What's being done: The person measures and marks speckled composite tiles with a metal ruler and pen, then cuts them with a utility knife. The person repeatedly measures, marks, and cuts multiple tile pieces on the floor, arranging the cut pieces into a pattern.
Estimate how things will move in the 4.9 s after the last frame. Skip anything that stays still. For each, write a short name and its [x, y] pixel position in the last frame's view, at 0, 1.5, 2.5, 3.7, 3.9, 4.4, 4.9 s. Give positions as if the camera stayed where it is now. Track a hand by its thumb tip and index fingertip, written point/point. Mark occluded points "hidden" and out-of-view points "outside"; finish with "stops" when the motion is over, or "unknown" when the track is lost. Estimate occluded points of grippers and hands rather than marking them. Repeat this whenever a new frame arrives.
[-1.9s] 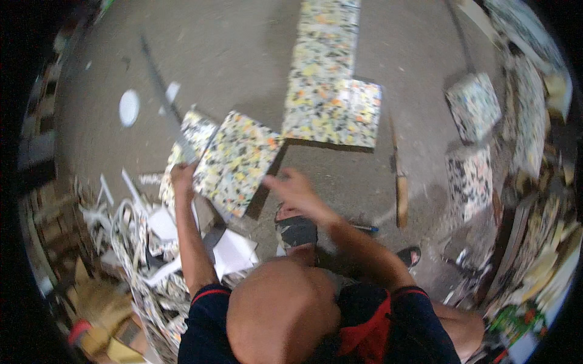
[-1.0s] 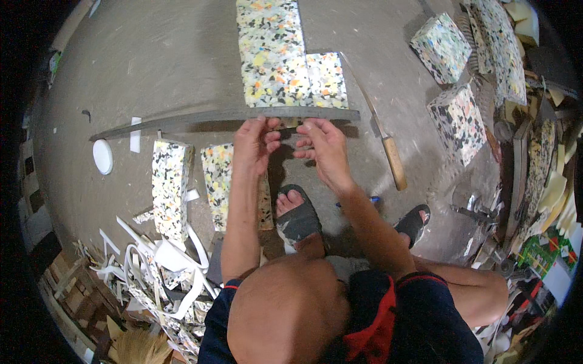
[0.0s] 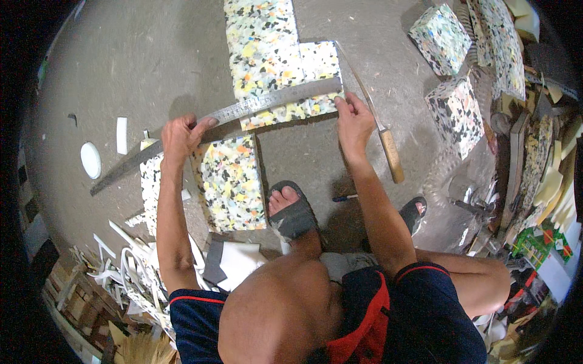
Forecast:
long metal ruler: [215, 118] [219, 119] [206, 126] [206, 129] [216, 124] [210, 126] [210, 126]
blue ballpoint pen: [345, 197] [345, 197] [345, 197] [338, 177] [337, 153] [317, 181] [352, 161]
blue pen cap: [339, 198] [339, 198] [339, 198] [330, 171] [331, 144] [297, 182] [309, 193]
left hand: [213, 120]/[194, 132] [214, 118]/[197, 128] [215, 119]/[199, 126] [213, 122]/[200, 128] [209, 118]/[199, 114] [301, 190]/[292, 179] [296, 199]/[286, 200]
right hand: [338, 101]/[347, 95] [342, 103]/[345, 99] [349, 166]/[354, 156] [342, 184]/[340, 173] [339, 167]/[337, 155] [325, 184]/[315, 177] [370, 149]/[370, 143]

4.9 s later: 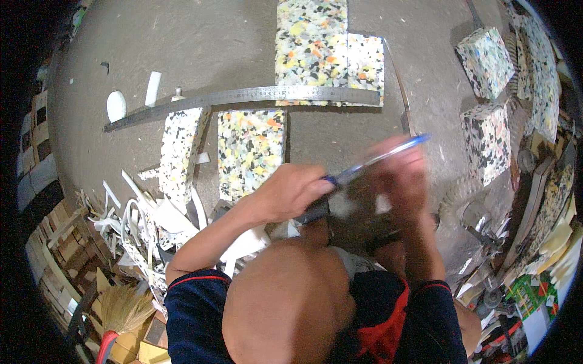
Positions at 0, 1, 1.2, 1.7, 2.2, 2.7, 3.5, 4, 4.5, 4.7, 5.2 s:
long metal ruler: [239, 95] [259, 93] [259, 94] [258, 91] [238, 56] [235, 55] [247, 53] [257, 53] [258, 53] [250, 59] [183, 183]
blue ballpoint pen: [381, 157] [399, 118] [398, 117] [415, 130] [406, 111] [398, 107] [403, 98] [401, 66] [404, 73] [434, 94] outside
blue pen cap: [330, 180] [232, 77] [233, 77] [230, 75] [234, 36] [236, 33] [239, 35] [236, 35] [235, 36] [224, 41] [194, 140]
long L-shaped speckled foam piece: [315, 41] [315, 41] [315, 41] [315, 41] [315, 41] [315, 41] [315, 41] [315, 41] [315, 41] [315, 41] outside
left hand: [315, 183]/[305, 183] [254, 91]/[231, 88] [255, 91]/[230, 88] [253, 88]/[228, 82] [260, 51]/[233, 45] [262, 51]/[236, 41] [259, 51]/[235, 41] [257, 51]/[233, 46] [257, 51]/[232, 46] [246, 56]/[221, 49] [220, 144]/[192, 148]
right hand: [399, 150]/[400, 144] [385, 122]/[391, 109] [385, 120]/[391, 107] [405, 129]/[407, 119] [402, 115]/[403, 104] [396, 113]/[398, 102] [398, 104]/[402, 95] [392, 74]/[394, 64] [393, 81]/[393, 72] [425, 94]/[421, 86] outside

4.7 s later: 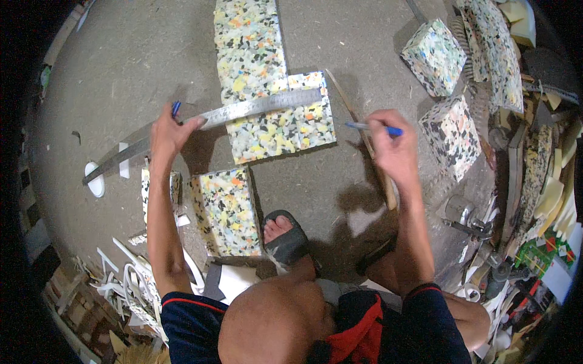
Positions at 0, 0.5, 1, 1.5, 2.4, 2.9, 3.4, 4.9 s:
long metal ruler: [204, 120] [172, 248] [183, 227] [137, 205] [157, 175] [170, 168] [165, 166] [225, 104]
blue ballpoint pen: [375, 128] [296, 23] outside [312, 52] [304, 93] [302, 99] [306, 98] [334, 176]
blue pen cap: [176, 108] [172, 208] [169, 226] [125, 224] [142, 172] [160, 164] [159, 154] [273, 132]
long L-shaped speckled foam piece: [254, 66] [248, 36] [243, 41] [267, 37] [268, 48] [271, 46] [270, 47] [278, 44]
left hand: [200, 119]/[175, 114] [194, 210]/[171, 216] [183, 218]/[174, 228] [135, 211]/[134, 228] [159, 165]/[149, 180] [175, 158]/[164, 169] [173, 152]/[161, 159] [278, 143]/[259, 124]
right hand: [372, 120]/[368, 112] [274, 29]/[290, 23] [274, 3]/[279, 3] [298, 28]/[305, 30] [287, 99]/[302, 107] [282, 105]/[305, 111] [285, 105]/[308, 109] [324, 182]/[335, 174]

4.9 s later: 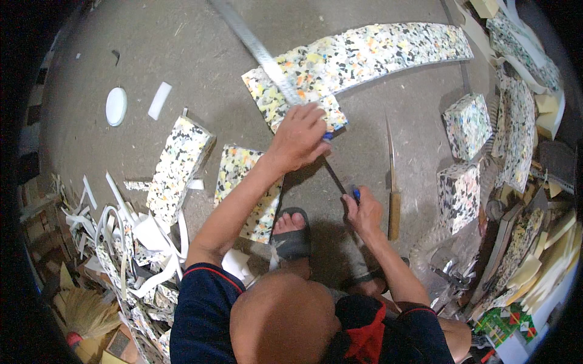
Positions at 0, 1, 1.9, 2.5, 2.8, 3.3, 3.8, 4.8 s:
long metal ruler: [290, 94] [320, 99] [318, 90] [207, 118] [205, 119] [204, 120] [203, 120] [210, 124]
blue ballpoint pen: [356, 195] [374, 207] [378, 211] [307, 112] [292, 88] [294, 89] [287, 94] [346, 63]
blue pen cap: [327, 136] [307, 93] [315, 100] [160, 116] [166, 128] [166, 129] [161, 134] [161, 139]
left hand: [326, 148]/[318, 124] [322, 116]/[300, 78] [332, 121]/[314, 82] [187, 124]/[164, 121] [186, 133]/[169, 134] [186, 131]/[168, 137] [182, 138]/[161, 134] [179, 140]/[164, 144]
right hand: [345, 197]/[357, 193] [363, 206]/[373, 206] [367, 210]/[376, 202] [312, 112]/[309, 93] [291, 91]/[291, 71] [292, 92]/[294, 72] [286, 95]/[288, 73] [344, 56]/[337, 60]

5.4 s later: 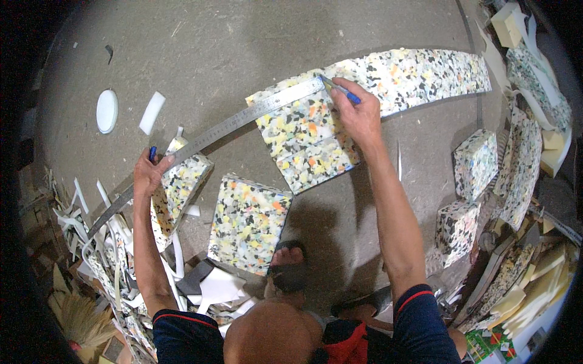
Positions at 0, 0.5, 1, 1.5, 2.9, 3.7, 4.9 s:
long metal ruler: [208, 136] [205, 136] [221, 171] [318, 115] [326, 122] [324, 108] [331, 123]
blue ballpoint pen: [341, 90] [344, 91] [357, 244] [362, 231] [363, 240] [393, 230] [348, 115]
blue pen cap: [152, 154] [151, 153] [265, 170] [312, 117] [313, 114] [317, 116] [323, 118]
left hand: [172, 157]/[156, 159] [170, 158]/[154, 160] [274, 206]/[253, 172] [334, 141]/[316, 109] [333, 143]/[308, 91] [335, 146]/[311, 93] [340, 146]/[315, 115]
right hand: [335, 91]/[336, 80] [337, 92]/[336, 84] [352, 241]/[363, 214] [360, 232]/[371, 219] [362, 235]/[373, 222] [388, 217]/[396, 202] [341, 114]/[341, 101]

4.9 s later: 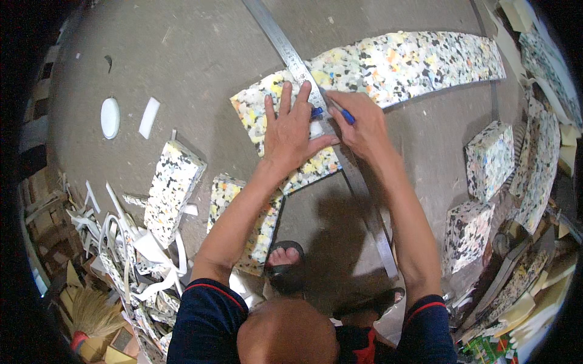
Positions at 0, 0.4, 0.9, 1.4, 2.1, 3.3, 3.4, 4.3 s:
long metal ruler: [324, 118] [327, 116] [320, 110] [266, 200] stops
blue ballpoint pen: [340, 109] [360, 133] [311, 28] [399, 171] [257, 225] [263, 266] [263, 266] hidden
blue pen cap: [316, 113] [318, 112] [317, 115] [333, 156] [272, 213] hidden hidden hidden
long knife with wooden handle: [397, 214] [397, 214] [397, 214] [397, 214] [397, 214] [396, 217] [387, 192] [346, 146]
long L-shaped speckled foam piece: [364, 75] [364, 75] [364, 75] [364, 75] [364, 75] [363, 79] [364, 79] [355, 82]
left hand: [335, 143]/[308, 111] [335, 142]/[309, 112] [334, 142]/[308, 89] [334, 166]/[334, 154] [247, 248]/[242, 239] [296, 65]/[282, 69] stops
right hand: [332, 109]/[331, 94] [353, 134]/[353, 125] [298, 33]/[306, 34] [402, 170]/[401, 165] [342, 205]/[369, 189] [388, 245]/[400, 228] [381, 235]/[391, 214] [362, 192]/[358, 167]

